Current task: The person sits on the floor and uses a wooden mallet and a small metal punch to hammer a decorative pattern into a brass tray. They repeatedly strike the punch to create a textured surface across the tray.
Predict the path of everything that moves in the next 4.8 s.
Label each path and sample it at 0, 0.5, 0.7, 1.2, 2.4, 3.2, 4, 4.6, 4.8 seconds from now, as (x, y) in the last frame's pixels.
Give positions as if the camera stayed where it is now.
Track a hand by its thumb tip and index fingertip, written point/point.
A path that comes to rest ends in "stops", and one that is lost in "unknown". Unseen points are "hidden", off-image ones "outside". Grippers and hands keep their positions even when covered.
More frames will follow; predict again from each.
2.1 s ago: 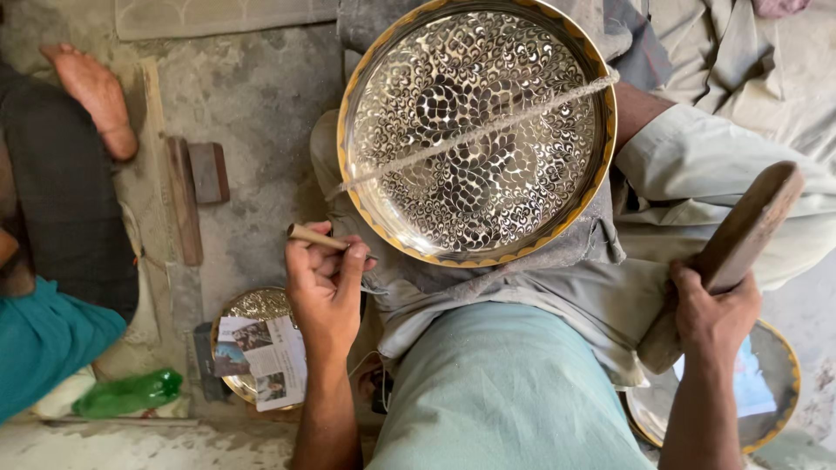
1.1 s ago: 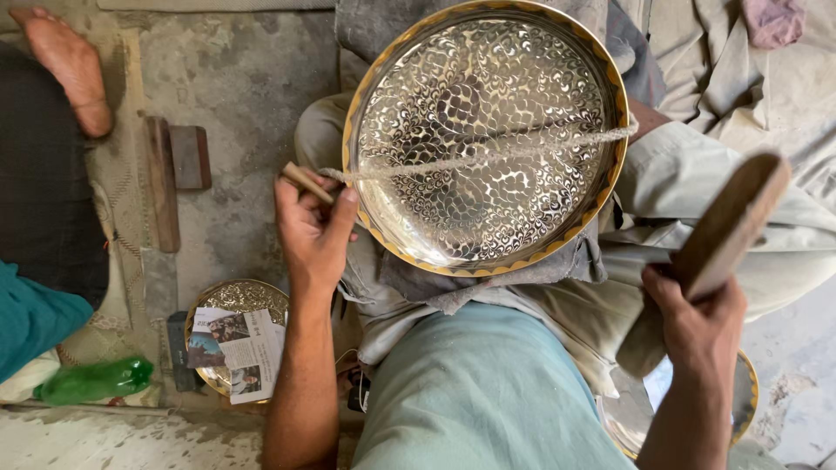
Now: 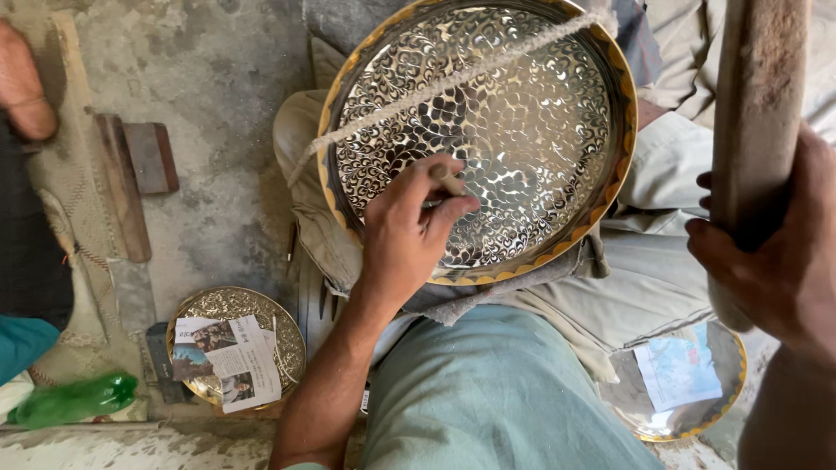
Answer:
wooden mallet: (758, 144) (718, 173) (654, 190) (589, 160) (573, 165) (585, 141) (608, 178) (605, 153) (609, 165)
small metal punch: (449, 181) (439, 201) (455, 209) (464, 206) (467, 198) (464, 197) (478, 196) (485, 193) (487, 192)
left hand: (473, 193)/(463, 159) (463, 215)/(444, 181) (477, 223)/(457, 193) (482, 221)/(466, 197) (483, 212)/(469, 189) (481, 214)/(468, 191) (491, 216)/(479, 191) (494, 217)/(482, 184) (494, 214)/(486, 181)
right hand: (705, 229)/(764, 141) (706, 245)/(747, 168) (696, 239)/(700, 160) (667, 194)/(629, 113) (657, 190)/(616, 122) (646, 188)/(619, 115) (693, 217)/(664, 153) (654, 215)/(630, 149) (669, 223)/(650, 151)

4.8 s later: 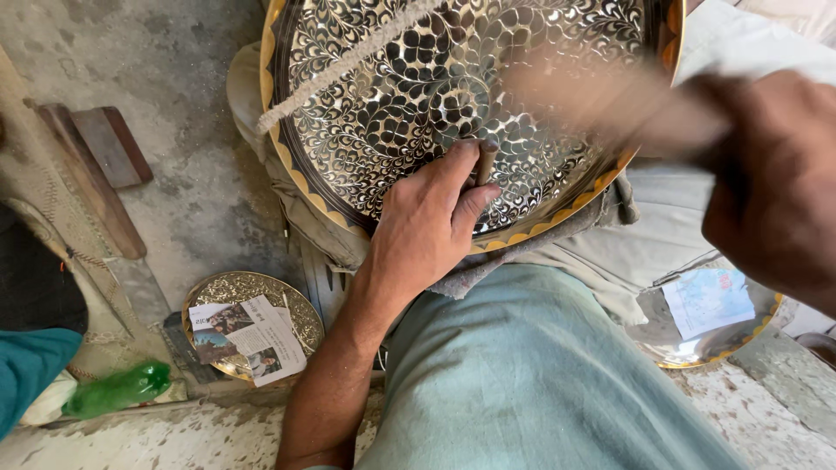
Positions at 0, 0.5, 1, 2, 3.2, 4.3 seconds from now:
wooden mallet: (640, 107) (679, 94) (626, 138) (676, 196) (574, 74) (560, 81)
small metal punch: (485, 162) (488, 160) (491, 163) (537, 193) (440, 181) (442, 174)
left hand: (497, 188)/(482, 148) (498, 185)/(484, 141) (502, 186)/(488, 151) (501, 201)/(537, 181) (471, 190)/(441, 171) (469, 184)/(442, 163)
right hand: (724, 176)/(700, 83) (692, 182)/(698, 82) (724, 176)/(700, 99) (719, 275)/(730, 209) (708, 132)/(640, 35) (669, 105)/(599, 51)

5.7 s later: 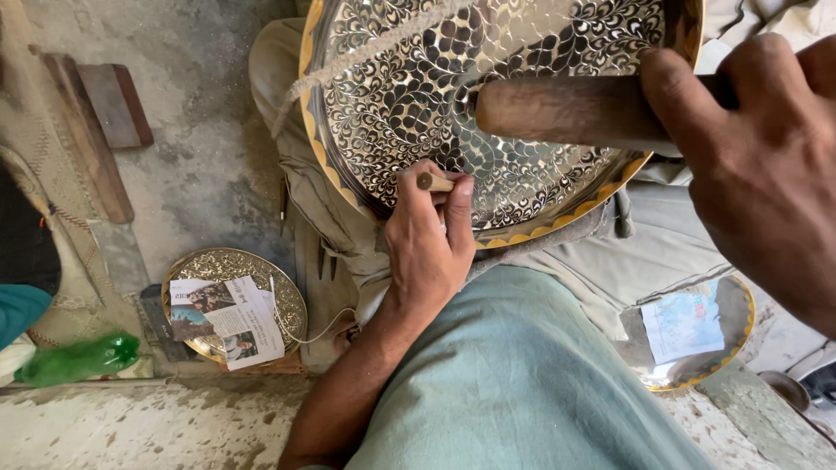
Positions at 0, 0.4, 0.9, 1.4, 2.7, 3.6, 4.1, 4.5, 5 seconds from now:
wooden mallet: (614, 112) (546, 154) (531, 166) (591, 176) (750, 186) (745, 214) (778, 288) (728, 294) (765, 281)
small metal punch: (436, 183) (436, 197) (436, 198) (437, 199) (576, 171) (585, 181) (307, 245) (312, 308) (437, 184)
left hand: (469, 181)/(445, 172) (459, 187)/(437, 173) (456, 206)/(445, 201) (464, 193)/(439, 179) (561, 196)/(589, 157) (568, 210)/(592, 169) (342, 258)/(321, 229) (360, 322)/(314, 288) (482, 201)/(452, 167)
right hand: (694, 129)/(653, 51) (657, 159)/(605, 90) (661, 175)/(597, 88) (690, 209)/(663, 111) (727, 233)/(763, 187) (732, 276)/(785, 241) (711, 285)/(757, 278) (688, 292)/(726, 279) (704, 290)/(770, 247)

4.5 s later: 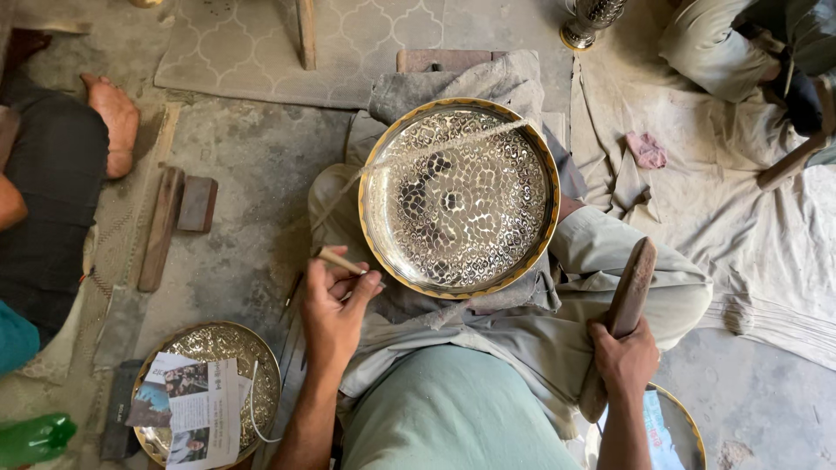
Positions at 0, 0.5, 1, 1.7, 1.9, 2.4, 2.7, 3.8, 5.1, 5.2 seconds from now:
wooden mallet: (620, 324) (634, 305) (601, 135) (489, 108) (485, 109) (496, 121) (483, 113) (491, 126) (518, 116) (533, 88)
small metal punch: (342, 262) (429, 195) (441, 180) stops
left hand: (372, 276)/(346, 252) (452, 204)/(437, 189) (457, 182)/(446, 180) (457, 178)/(443, 176) (457, 176)/(445, 176) (457, 177)/(448, 182) (458, 175)/(449, 179) (450, 175)/(442, 172) (455, 179)/(444, 176) (458, 179)/(446, 177)
right hand: (594, 321)/(619, 318) (600, 312)/(633, 286) (579, 140)/(548, 108) (520, 102)/(486, 71) (523, 97)/(491, 66) (541, 104)/(505, 85) (552, 108)/(508, 93) (556, 119)/(512, 86) (549, 103)/(525, 85) (537, 114)/(516, 79)

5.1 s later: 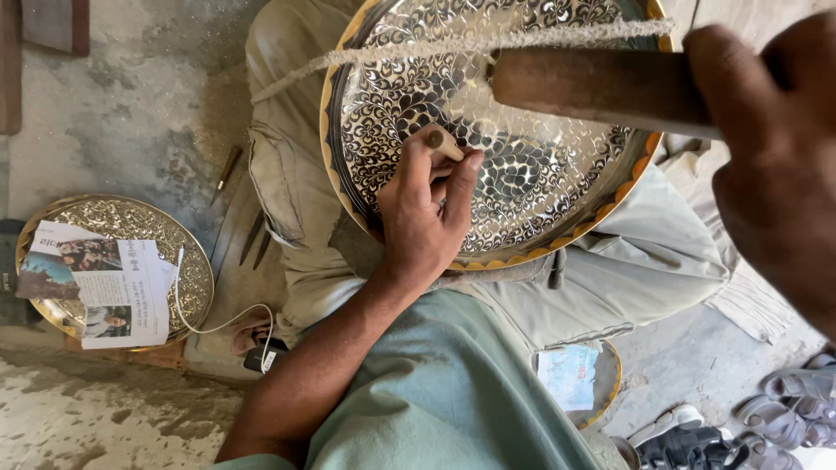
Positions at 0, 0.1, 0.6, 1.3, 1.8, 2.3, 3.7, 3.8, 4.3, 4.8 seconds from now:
wooden mallet: (634, 91) (713, 70) (572, 115) (573, 121) (586, 131) (589, 142) (608, 134) (628, 96) (603, 141) (638, 98)
small metal punch: (445, 146) (448, 149) (453, 154) hidden hidden hidden (468, 164) stops
left hand: (474, 159)/(456, 144) (478, 160)/(460, 147) (479, 162)/(459, 148) (481, 165)/(465, 155) (473, 168)/(461, 166) (472, 167)/(459, 165) (489, 175)/(473, 157) (491, 173)/(475, 158) (493, 172)/(477, 158) (493, 175)/(477, 167)
right hand: (709, 88)/(689, 36) (681, 124)/(691, 34) (733, 134)/(664, 66) (697, 131)/(640, 56) (725, 156)/(667, 78) (703, 132)/(650, 75) (746, 155)/(687, 68) (734, 124)/(701, 55) (756, 171)/(696, 76) (722, 156)/(708, 67)

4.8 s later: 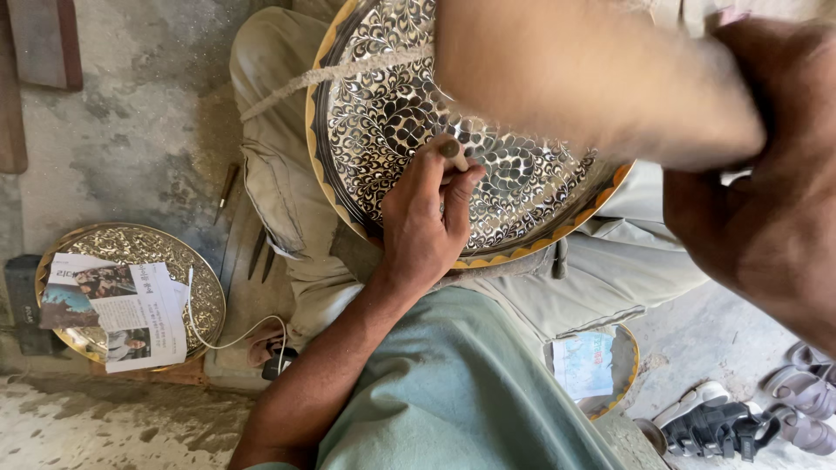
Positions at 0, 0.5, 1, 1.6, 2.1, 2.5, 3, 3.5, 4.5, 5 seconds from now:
wooden mallet: (607, 81) (591, 127) (598, 136) (613, 119) (670, 67) (587, 137) (599, 114) (587, 145) (597, 123) (681, 199)
small metal punch: (455, 155) (456, 161) (458, 166) (433, 158) (455, 169) (460, 177) (459, 169) (463, 176) (460, 164) (380, 164)
left hand: (478, 169)/(462, 162) (478, 169)/(463, 149) (478, 167)/(458, 163) (465, 163)/(451, 146) (481, 182)/(463, 161) (480, 182)/(465, 173) (482, 183)/(465, 178) (483, 183)/(467, 168) (477, 181)/(463, 174) (420, 171)/(402, 160)
right hand: (697, 130)/(670, 44) (697, 139)/(691, 69) (723, 164)/(685, 87) (739, 147)/(702, 91) (670, 165)/(700, 63) (708, 162)/(669, 94) (693, 153)/(655, 89) (709, 176)/(672, 107) (698, 187)/(673, 121) (737, 239)/(795, 186)

